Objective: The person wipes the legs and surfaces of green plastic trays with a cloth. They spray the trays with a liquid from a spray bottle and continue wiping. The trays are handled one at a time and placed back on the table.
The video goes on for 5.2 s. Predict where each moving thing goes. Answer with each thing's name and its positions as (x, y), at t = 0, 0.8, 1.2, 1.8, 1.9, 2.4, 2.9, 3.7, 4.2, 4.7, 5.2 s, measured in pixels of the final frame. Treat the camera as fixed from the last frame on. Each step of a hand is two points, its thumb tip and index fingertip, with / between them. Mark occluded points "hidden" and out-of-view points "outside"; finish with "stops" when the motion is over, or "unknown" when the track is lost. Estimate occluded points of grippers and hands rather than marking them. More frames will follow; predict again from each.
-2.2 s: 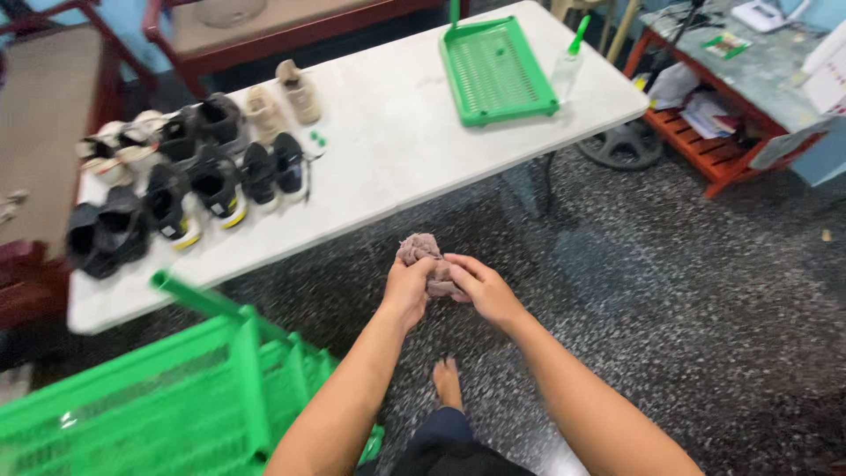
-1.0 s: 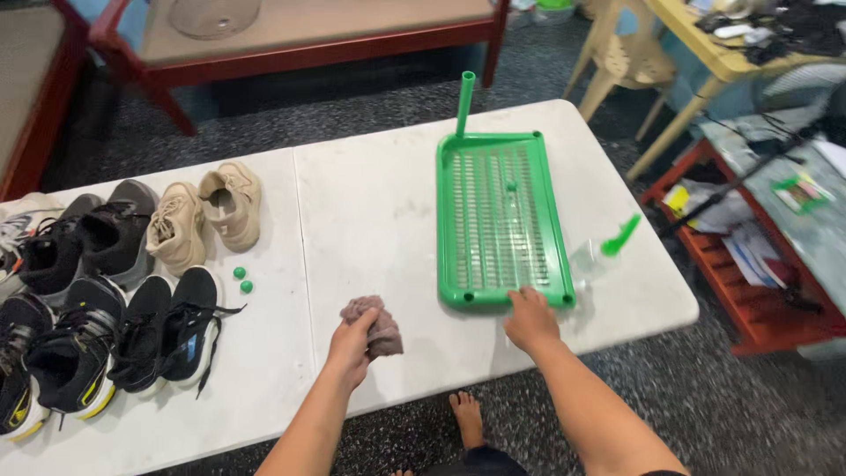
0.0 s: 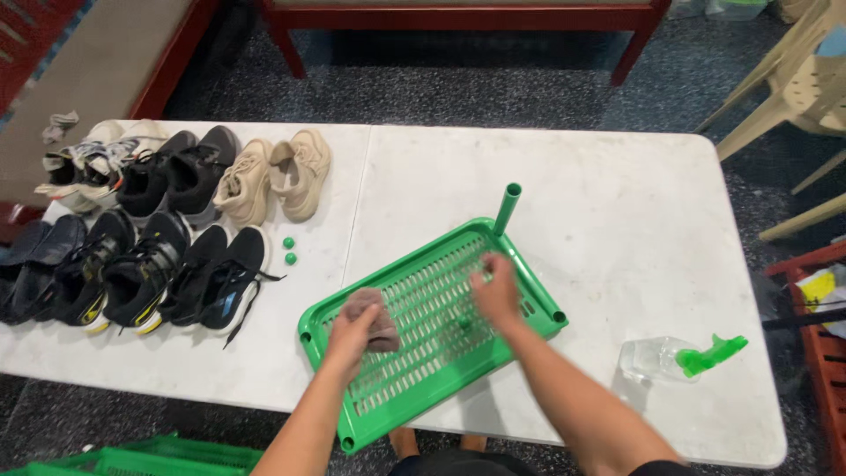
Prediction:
grey-brown cloth: (374, 319) (457, 285) (455, 280) (441, 305) (434, 295) (333, 409) (254, 431) outside outside outside outside
green slotted plastic tray: (430, 331) (415, 311) (417, 328) stops
green plastic tube leg: (506, 210) (499, 207) (512, 197) (482, 245) (473, 254) (353, 343) (259, 419) outside outside outside outside
left hand: (372, 309)/(373, 303) (451, 300)/(451, 280) (457, 280)/(458, 269) (471, 295)/(463, 272) (458, 306)/(440, 275) (371, 396)/(370, 382) (276, 445)/(239, 420) outside outside outside outside
right hand: (475, 275)/(487, 258) (488, 213)/(500, 205) (509, 196)/(517, 184) (479, 240)/(477, 231) (473, 226)/(470, 234) (344, 262)/(345, 280) (223, 350)/(223, 390) outside outside outside outside

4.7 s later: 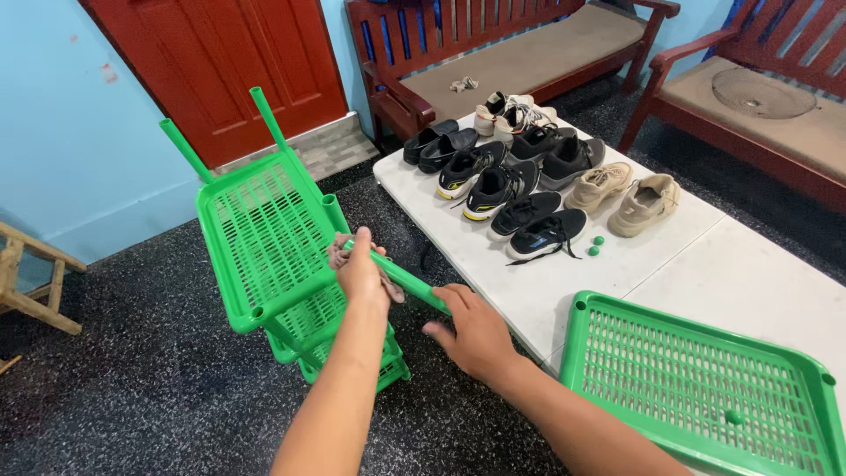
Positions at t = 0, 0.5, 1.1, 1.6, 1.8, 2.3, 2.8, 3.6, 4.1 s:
grey-brown cloth: (364, 267) (419, 294) (479, 304) (464, 290) (447, 318) (407, 277) (415, 298) (244, 350) (258, 344)
green plastic tube leg: (399, 276) (416, 265) (506, 276) (497, 274) (491, 280) (398, 237) (419, 223) (303, 245) (282, 263)
left hand: (361, 230)/(363, 242) (426, 251)/(425, 258) (494, 317)/(474, 297) (474, 298)/(457, 285) (480, 312)/(473, 314) (436, 258)/(410, 245) (444, 265)/(431, 243) (230, 327)/(233, 331) (246, 319)/(248, 317)
right hand: (433, 322)/(438, 292) (458, 292)/(457, 312) (498, 238)/(494, 256) (511, 228)/(501, 249) (513, 225)/(505, 248) (450, 291)/(447, 290) (444, 265)/(444, 248) (295, 261)/(298, 237) (280, 275)/(278, 255)

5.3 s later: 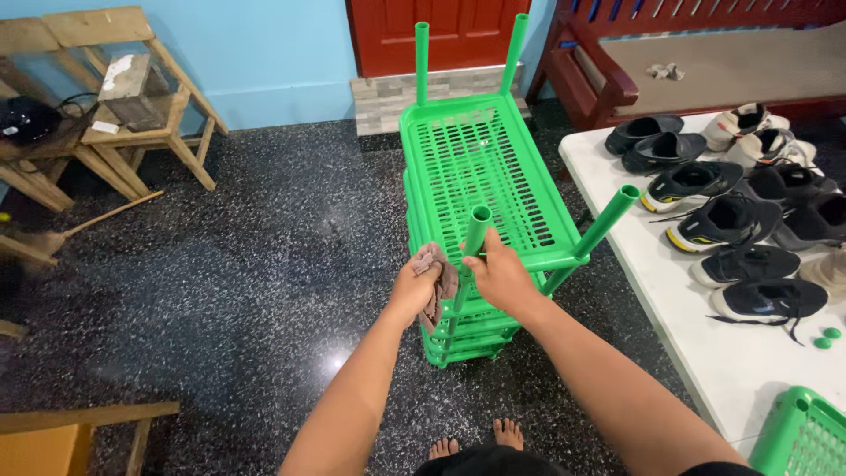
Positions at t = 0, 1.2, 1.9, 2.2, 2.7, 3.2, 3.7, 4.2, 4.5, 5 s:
grey-brown cloth: (438, 280) (570, 294) outside outside outside outside outside outside outside outside
small green cap: outside outside outside outside outside (772, 397) (777, 413) (782, 431) (743, 398) hidden
left hand: (437, 265)/(439, 249) (561, 282)/(577, 296) outside outside outside (760, 404)/(763, 393) (802, 460)/(806, 446) (780, 441)/(771, 422) (739, 403)/(732, 392) (733, 393)/(732, 381)
right hand: (467, 259)/(473, 243) (572, 323)/(589, 301) outside outside outside outside outside/(830, 450) outside/(815, 464) outside/(806, 467) outside/(807, 467)

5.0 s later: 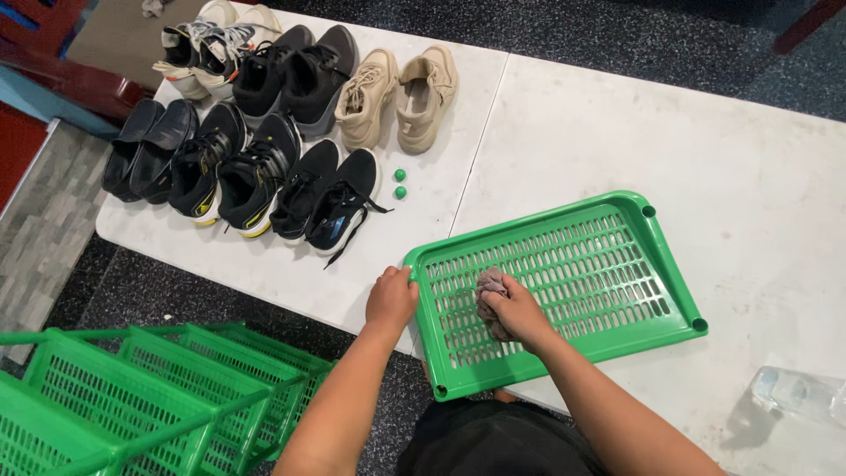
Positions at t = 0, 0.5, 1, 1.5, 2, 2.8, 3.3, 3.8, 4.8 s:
grey-brown cloth: (490, 300) (488, 298) (499, 301) (501, 305) (500, 305) (503, 305) (504, 309) (477, 296) (452, 273)
left hand: (411, 285)/(407, 270) (415, 284)/(408, 258) (413, 280)/(410, 274) (418, 276)/(410, 278) (421, 277)/(407, 279) (419, 262)/(410, 263) (422, 276)/(415, 274) (414, 277)/(410, 268) (428, 265)/(437, 255)
right hand: (486, 295)/(483, 281) (483, 294)/(481, 284) (495, 295)/(495, 283) (498, 297)/(498, 286) (497, 297)/(498, 288) (499, 299)/(501, 291) (499, 302)/(504, 293) (468, 301)/(469, 289) (438, 262)/(442, 256)

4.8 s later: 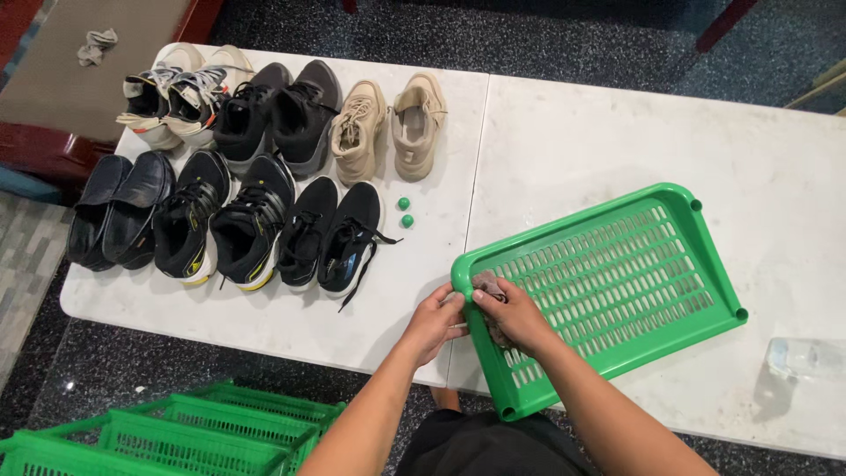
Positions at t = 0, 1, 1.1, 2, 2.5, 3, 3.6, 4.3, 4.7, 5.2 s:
grey-brown cloth: (490, 301) (496, 312) (493, 307) (500, 259) (508, 225) (526, 215) (521, 274) (548, 318) (535, 329) (535, 329)
green slotted plastic tray: (598, 297) (596, 312) (597, 312) (588, 308) (570, 270) (577, 246) (578, 247) (582, 218) (588, 215) (594, 205)
small green cap: (460, 275) (460, 275) (460, 275) (477, 246) (483, 203) (498, 192) (498, 253) (538, 300) (537, 293) (513, 266)
left hand: (461, 297)/(463, 284) (452, 279)/(458, 282) (452, 278)/(458, 279) (456, 243)/(468, 233) (457, 193)/(470, 177) (464, 178)/(483, 162) (445, 201)/(468, 204) (474, 238)/(471, 220) (470, 223)/(483, 223) (482, 219)/(500, 210)
right hand: (477, 293)/(474, 286) (488, 300)/(481, 293) (486, 297)/(480, 293) (480, 258)/(478, 239) (481, 215)/(489, 198) (494, 206)/(506, 176) (499, 266)/(494, 249) (537, 313)/(536, 296) (540, 310)/(539, 283) (517, 278)/(514, 259)

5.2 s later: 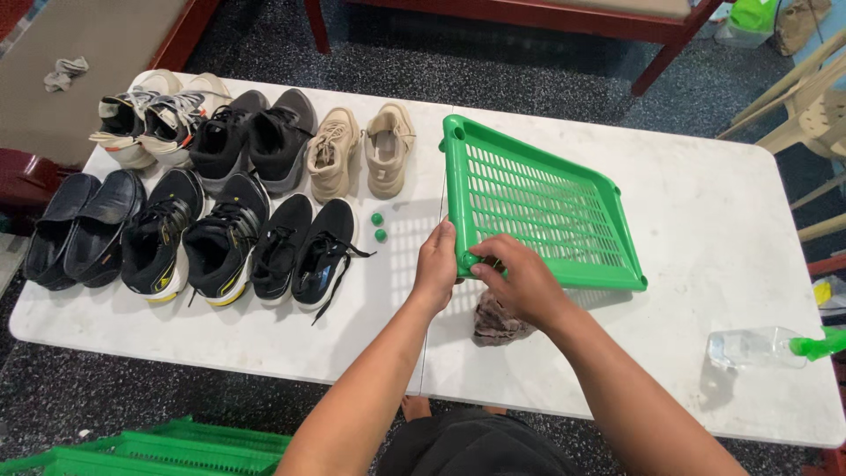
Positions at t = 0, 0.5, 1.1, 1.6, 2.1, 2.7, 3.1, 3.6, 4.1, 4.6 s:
green slotted plastic tray: (542, 209) (544, 215) (545, 218) (545, 218) (544, 227) (545, 250) (535, 256) (535, 256) (535, 256) (527, 259)
small green cap: (472, 260) (474, 258) (472, 256) (471, 256) (461, 259) (437, 314) stops
small green cap: (381, 235) (381, 235) (381, 235) (381, 235) (381, 235) (381, 235) (381, 235) (423, 232) (466, 228) (610, 267)
left hand: (445, 223)/(462, 216) (453, 220)/(467, 209) (452, 214)/(470, 210) (451, 214)/(467, 209) (442, 219)/(462, 219) (437, 290)/(439, 289) (396, 269)/(393, 266) (379, 257)/(375, 248) (469, 235)/(466, 221) (594, 278)/(589, 265)
right hand: (475, 270)/(473, 254) (477, 268)/(476, 250) (477, 264)/(472, 247) (474, 263)/(472, 244) (462, 274)/(464, 248) (493, 322)/(491, 291) (487, 327)/(486, 302) (523, 321)/(525, 310) (620, 311)/(634, 312) (643, 300)/(621, 298)

